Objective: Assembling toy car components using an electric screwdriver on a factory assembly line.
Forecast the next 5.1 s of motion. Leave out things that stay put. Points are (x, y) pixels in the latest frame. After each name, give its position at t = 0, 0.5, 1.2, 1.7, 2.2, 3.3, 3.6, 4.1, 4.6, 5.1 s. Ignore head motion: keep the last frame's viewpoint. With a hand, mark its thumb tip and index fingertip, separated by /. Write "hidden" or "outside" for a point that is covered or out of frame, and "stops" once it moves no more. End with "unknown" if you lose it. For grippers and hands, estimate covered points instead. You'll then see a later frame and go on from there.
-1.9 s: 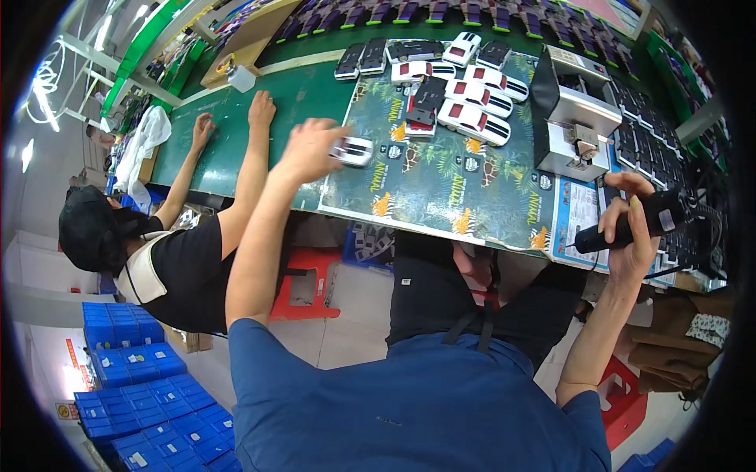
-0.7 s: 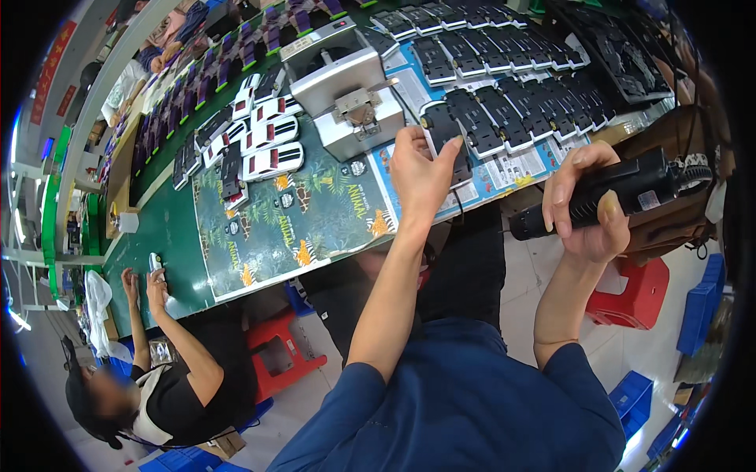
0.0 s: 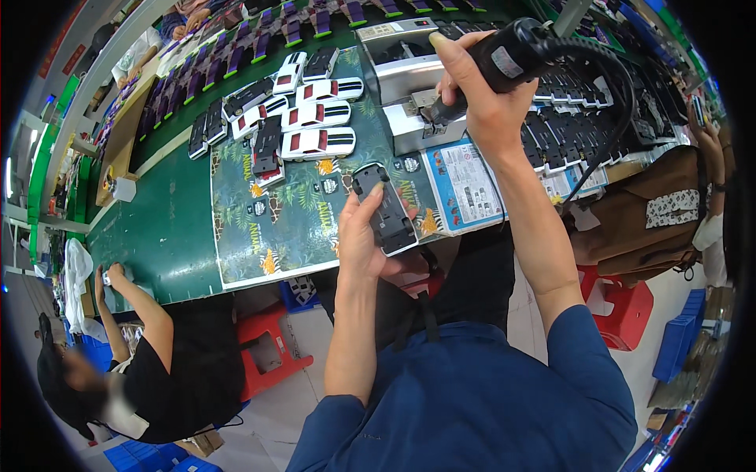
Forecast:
black electric screwdriver: (490, 68) (468, 76) (474, 92) (485, 134) (460, 146) (500, 137) (503, 70) (456, 80) (470, 169) (446, 166)
white toy car with black underside: (384, 210) (366, 239) (384, 245) (373, 224) (376, 221) (377, 216) (365, 211) (353, 213) stops
left hand: (375, 191)/(382, 186) (402, 179)/(401, 179) (408, 181)/(409, 181) (399, 192)/(398, 185) (406, 200)/(405, 190) (388, 195)/(386, 184) (383, 217)/(368, 183) (372, 213)/(356, 180) (374, 205)/(359, 179) (372, 199)/(368, 178)
right hand: (440, 49)/(446, 55) (466, 44)/(455, 39) (467, 47)/(458, 49) (497, 111)/(458, 101) (417, 145)/(422, 135) (498, 136)/(472, 120) (456, 40)/(472, 46) (414, 45)/(430, 71) (429, 167)/(427, 169) (376, 202)/(397, 189)

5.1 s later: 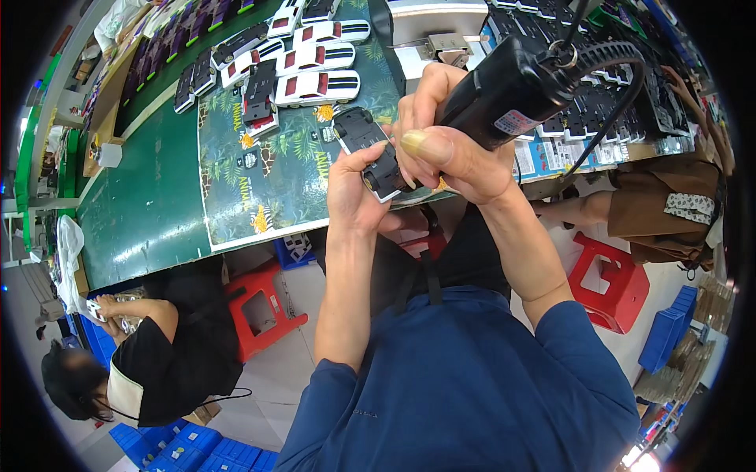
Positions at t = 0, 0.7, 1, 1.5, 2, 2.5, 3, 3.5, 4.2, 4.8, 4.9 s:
black electric screwdriver: (484, 106) (506, 151) (555, 166) (566, 167) (648, 212) (650, 188) (538, 13) (540, 37) (476, 64) (495, 84) (500, 85)
white toy car with black underside: (371, 155) (375, 151) (278, 147) (89, 289) stops
white toy car with black underside: hidden hidden hidden hidden (530, 101) (517, 118) (407, 136) (391, 145) (395, 154) (402, 148) (409, 151)
left hand: (380, 144)/(376, 121) (377, 121)/(389, 124) (320, 183)/(282, 125) (215, 202)/(185, 190) (513, 109)/(481, 93) (506, 127)/(483, 104) (387, 127)/(390, 124) (397, 125)/(397, 121) (417, 139)/(407, 126) stops
right hand: (396, 140)/(419, 128) (483, 177)/(466, 145) (610, 193)/(564, 140) (605, 177)/(571, 147) (669, 241)/(646, 199) (686, 205)/(662, 169) outside outside/(505, 10) (374, 78)/(408, 69) (414, 88)/(440, 77) (421, 86)/(445, 77)

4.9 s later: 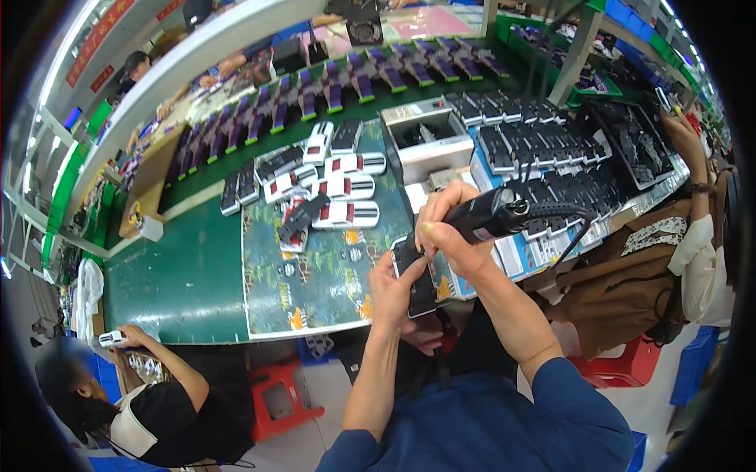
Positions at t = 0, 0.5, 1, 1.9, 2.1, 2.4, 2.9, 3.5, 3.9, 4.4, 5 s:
black electric screwdriver: (475, 219) (526, 160) (494, 146) (486, 249) (482, 254) (469, 244) (464, 270) (502, 272) (522, 278) (597, 298) (587, 269)
white toy car with black underside: (413, 275) (402, 277) (399, 272) (394, 274) (394, 273) (384, 266) (341, 320) (278, 301) (116, 328) stops
white toy car with black underside: hidden hidden hidden hidden hidden hidden hidden hidden hidden (494, 217) (511, 228)
left hand: (424, 260)/(418, 249) (404, 272)/(397, 244) (400, 270)/(390, 237) (404, 262)/(392, 237) (404, 260)/(394, 237) (391, 255)/(389, 239) (411, 247)/(410, 239) (322, 311)/(298, 267) (297, 307)/(272, 285) (466, 227)/(463, 217) (513, 223)/(484, 206)
right hand: (421, 229)/(438, 217) (502, 134)/(510, 138) (450, 139)/(458, 144) (451, 256)/(447, 247) (440, 267)/(445, 255) (418, 277)/(432, 259) (470, 269)/(462, 257) (523, 264)/(504, 249) (538, 286)/(517, 261) (587, 333)/(573, 303) (593, 275)/(573, 259)

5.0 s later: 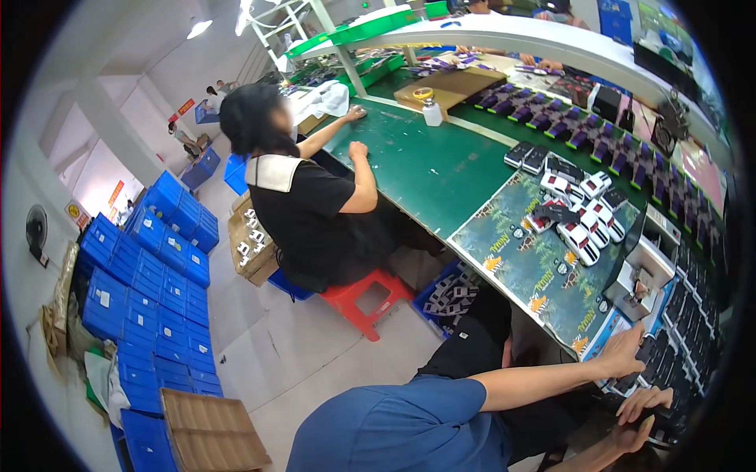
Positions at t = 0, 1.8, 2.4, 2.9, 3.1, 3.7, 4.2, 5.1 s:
black electric screwdriver: (650, 415) (682, 272) (663, 302) (651, 309) (646, 310) (667, 313) (681, 283) (637, 319)
white toy car with black underside: (635, 363) (584, 317) (585, 318) (585, 320) (583, 320) (582, 313) (579, 300) (574, 297)
left hand: (637, 365)/(637, 334) (591, 316)/(593, 315) (594, 319)/(598, 316) (592, 321)/(597, 317) (592, 323)/(596, 318) (587, 305)/(592, 300) (575, 313)/(586, 286) (579, 298)/(584, 283)
right hand: (651, 419)/(650, 403) (668, 245)/(669, 253) (662, 289)/(659, 285) (625, 285)/(634, 292) (622, 289)/(633, 294) (670, 298)/(667, 296) (674, 254)/(670, 267) (620, 297)/(622, 303)

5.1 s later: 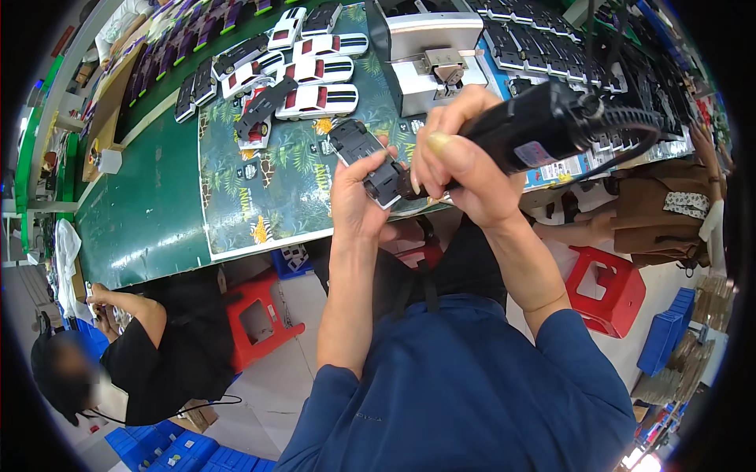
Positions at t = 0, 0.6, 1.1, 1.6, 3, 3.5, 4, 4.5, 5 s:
black electric screwdriver: (496, 142) (495, 142) (527, 142) (462, 91) (479, 102) (594, 199) (561, 232) (505, 231) (523, 185)
white toy car with black underside: (370, 164) (369, 161) (375, 169) (440, 194) (465, 198) (387, 181) (388, 181) (342, 190) (204, 187)
left hand: (379, 152)/(369, 130) (366, 138)/(374, 132) (347, 138)/(376, 138) (365, 129)/(420, 130) (385, 184)/(429, 186) (335, 152)/(387, 145) (341, 147)/(388, 141) (356, 143)/(399, 147) (215, 201)/(213, 167)
right hand: (433, 142)/(444, 138) (414, 154)/(438, 146) (501, 135)/(477, 120) (407, 107)/(413, 82) (429, 104)/(437, 101) (651, 188)/(607, 142) (515, 267)/(512, 200) (509, 293)/(502, 218) (539, 205)/(522, 165)

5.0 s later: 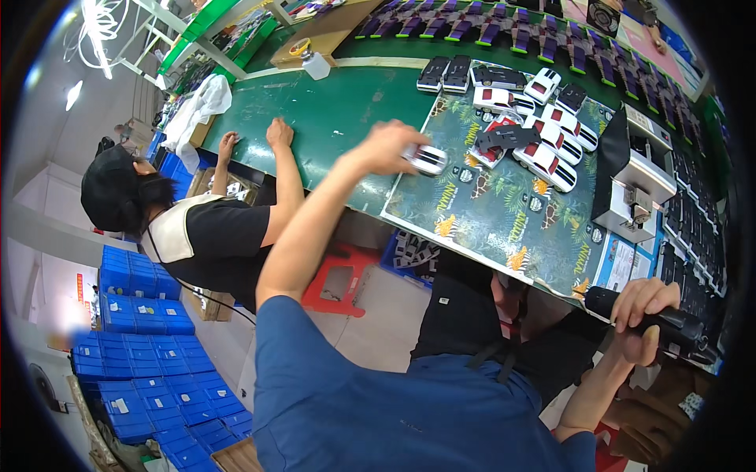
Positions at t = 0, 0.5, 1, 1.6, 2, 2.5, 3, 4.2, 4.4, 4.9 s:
black electric screwdriver: (647, 319) (653, 339) (680, 405) (684, 399) (712, 265) (689, 194) (683, 256) (671, 252) (693, 263) (698, 223)
white toy car with black underside: (418, 156) (337, 128) stops
white toy car with black underside: (667, 272) (667, 272) (667, 272) (653, 283) (574, 260) (574, 258) (576, 265) (575, 266) (573, 260) (566, 258)
left hand: (406, 171)/(423, 144) (517, 265)/(525, 247) (644, 287)/(645, 264) (654, 292)/(652, 268) (583, 245)/(580, 240) (586, 251)/(584, 242) (589, 255)/(586, 245) (586, 262)/(588, 242) (579, 262)/(582, 234) (569, 268)/(573, 217)
right hand: (649, 335)/(653, 306) (651, 360)/(657, 332) (662, 427)/(680, 398) unknown

